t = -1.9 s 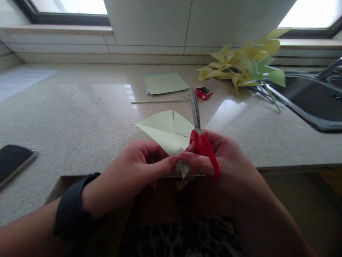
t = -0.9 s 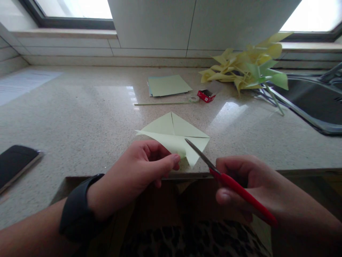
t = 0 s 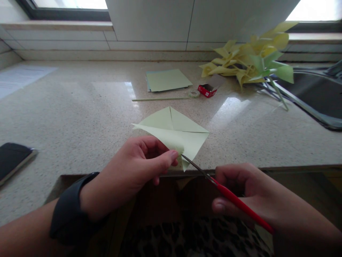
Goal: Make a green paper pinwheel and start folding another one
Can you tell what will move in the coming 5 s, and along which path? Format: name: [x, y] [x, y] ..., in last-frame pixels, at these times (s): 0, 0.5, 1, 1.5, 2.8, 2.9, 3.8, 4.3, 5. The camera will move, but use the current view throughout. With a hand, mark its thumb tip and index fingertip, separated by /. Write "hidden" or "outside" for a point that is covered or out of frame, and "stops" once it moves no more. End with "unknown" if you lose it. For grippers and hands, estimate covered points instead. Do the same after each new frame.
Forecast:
light green paper square with diagonal cuts: [173, 133] [172, 133] [170, 132] [170, 133] [168, 132] [168, 133] [166, 130] [164, 131] [158, 130]
red-handled scissors: [216, 183] [216, 183] [215, 183] [215, 181] [213, 181] [213, 181] [196, 183] [189, 186] [187, 186]
left hand: [182, 155]/[176, 163] [182, 154]/[175, 163] [181, 153]/[174, 163] [181, 152]/[173, 163] [180, 151]/[175, 162] [180, 151]/[175, 162] [176, 143]/[174, 156] [174, 142]/[173, 154] [173, 142]/[172, 153]
right hand: [210, 214]/[221, 203] [207, 213]/[220, 202] [206, 212]/[223, 203] [206, 211]/[223, 203] [206, 209]/[223, 203] [206, 207]/[222, 202] [179, 198]/[190, 201] [172, 200]/[189, 205] [168, 199]/[186, 203]

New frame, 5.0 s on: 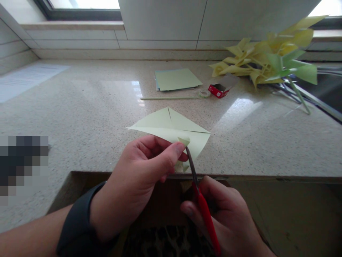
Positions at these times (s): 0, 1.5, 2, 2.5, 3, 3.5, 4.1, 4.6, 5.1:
light green paper square with diagonal cuts: [172, 130] [172, 128] [179, 132] [181, 133] [182, 134] [184, 136] [186, 135] stops
red-handled scissors: [198, 191] [214, 191] [221, 201] [222, 200] [222, 200] [225, 202] [271, 172] [223, 148] [219, 152]
left hand: [188, 144]/[185, 156] [185, 143]/[182, 154] [192, 151]/[186, 158] [191, 153]/[185, 161] [190, 154]/[186, 163] [191, 157]/[188, 162] [189, 150]/[185, 162] [201, 165]/[191, 167] [200, 168]/[198, 166]
right hand: [179, 203]/[197, 210] [208, 218]/[210, 217] [218, 233]/[220, 226] [221, 234]/[222, 226] [216, 237]/[226, 229] [216, 241]/[227, 230] [250, 194]/[259, 206] [201, 162]/[216, 169] [197, 165]/[211, 170]

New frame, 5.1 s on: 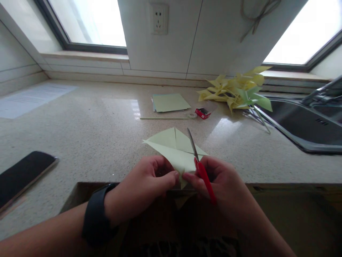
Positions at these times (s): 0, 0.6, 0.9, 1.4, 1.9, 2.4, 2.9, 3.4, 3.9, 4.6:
light green paper square with diagonal cuts: [176, 150] [187, 161] [190, 171] [185, 180] [201, 162] [200, 161] [198, 163] [193, 164] [194, 165] [194, 162]
red-handled scissors: [198, 163] [232, 174] [241, 187] [233, 190] [265, 183] [247, 163] [248, 166] [245, 173] [222, 182] [212, 185]
left hand: [184, 176]/[184, 175] [176, 182]/[186, 177] [168, 183]/[177, 185] [165, 168]/[168, 172] [172, 160]/[161, 141] [181, 196]/[196, 165] [199, 240]/[197, 186] [195, 211]/[189, 197] [195, 209]/[188, 201] [193, 201]/[190, 201]
right hand: [183, 174]/[194, 178] [213, 178]/[221, 189] [225, 190]/[225, 196] [211, 196]/[216, 198] [231, 181]/[240, 184] [222, 164]/[227, 170] [224, 165]/[227, 174] [224, 175]/[234, 183] [204, 191]/[207, 191] [193, 204]/[197, 197]

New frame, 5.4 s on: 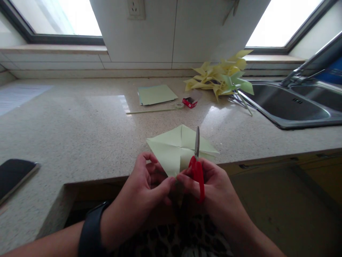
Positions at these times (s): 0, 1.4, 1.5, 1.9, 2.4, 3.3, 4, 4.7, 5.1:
light green paper square with diagonal cuts: [181, 148] [175, 146] [175, 147] [176, 146] [172, 147] stops
red-handled scissors: [196, 162] [194, 160] [194, 159] [194, 159] [199, 188] [200, 204] [199, 204] [198, 202] [198, 201]
left hand: [177, 176]/[161, 166] [178, 176]/[176, 188] [179, 176]/[176, 188] [176, 175]/[173, 188] [173, 170]/[171, 183] [174, 171]/[171, 183] [174, 170]/[170, 183] stops
right hand: [176, 177]/[183, 176] [173, 177]/[182, 176] [173, 177]/[183, 176] [174, 175]/[183, 176] [194, 200]/[201, 206] [195, 216]/[208, 224] [194, 220]/[208, 224] [193, 219]/[209, 224] [192, 217]/[207, 222]

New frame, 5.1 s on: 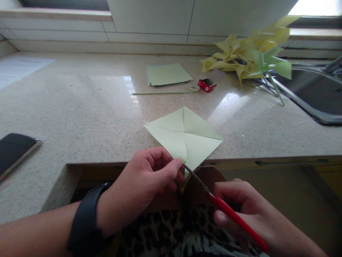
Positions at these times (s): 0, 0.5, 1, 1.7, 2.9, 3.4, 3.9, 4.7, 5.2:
light green paper square with diagonal cuts: [184, 135] [183, 135] [177, 131] [173, 129] [167, 128] [164, 128] [170, 126] [180, 130] [181, 131]
red-handled scissors: [213, 198] [212, 197] [205, 201] [194, 198] [191, 195] [194, 190] [234, 187] [205, 143] [204, 144]
left hand: [187, 160]/[180, 174] [186, 159]/[180, 173] [183, 153]/[179, 167] [183, 154]/[178, 168] [182, 153]/[176, 167] [179, 150]/[174, 165] [176, 146]/[173, 162] [193, 163]/[181, 171] [189, 161]/[186, 167]
right hand: [208, 217]/[222, 222] [207, 219]/[224, 223] [195, 227]/[210, 224] [182, 213]/[199, 225] [179, 208]/[194, 222] [181, 208]/[197, 221] [218, 200]/[220, 213] [182, 158]/[192, 157] [180, 162]/[189, 162]

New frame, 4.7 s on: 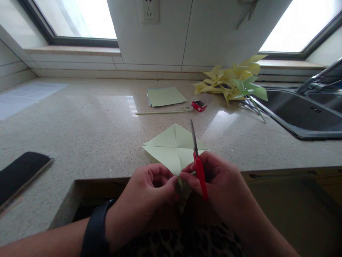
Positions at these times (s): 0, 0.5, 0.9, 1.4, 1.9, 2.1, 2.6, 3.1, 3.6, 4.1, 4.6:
light green paper square with diagonal cuts: [176, 148] [177, 148] [179, 152] [183, 161] [185, 161] [186, 159] [185, 160] [188, 162] [186, 158] [184, 157] [183, 155]
red-handled scissors: [197, 158] [197, 160] [235, 155] [225, 173] [229, 178] [232, 178] [231, 178] [272, 171] [210, 177] [205, 177] [205, 174]
left hand: [188, 176]/[179, 184] [185, 175]/[182, 181] [174, 177]/[174, 176] [164, 170]/[169, 168] [162, 150]/[167, 160] [176, 164]/[171, 155] [192, 189]/[191, 192] [187, 183]/[187, 194] [184, 178]/[184, 189] [183, 177]/[182, 190] [189, 185]/[188, 190]
right hand: [179, 172]/[187, 171] [177, 176]/[185, 176] [216, 165]/[222, 169] [214, 180]/[215, 185] [206, 183]/[211, 186] [208, 182]/[212, 187] [206, 181]/[207, 187] [225, 177]/[235, 177] [191, 194]/[195, 189] [185, 196]/[193, 190] [185, 191]/[194, 190]

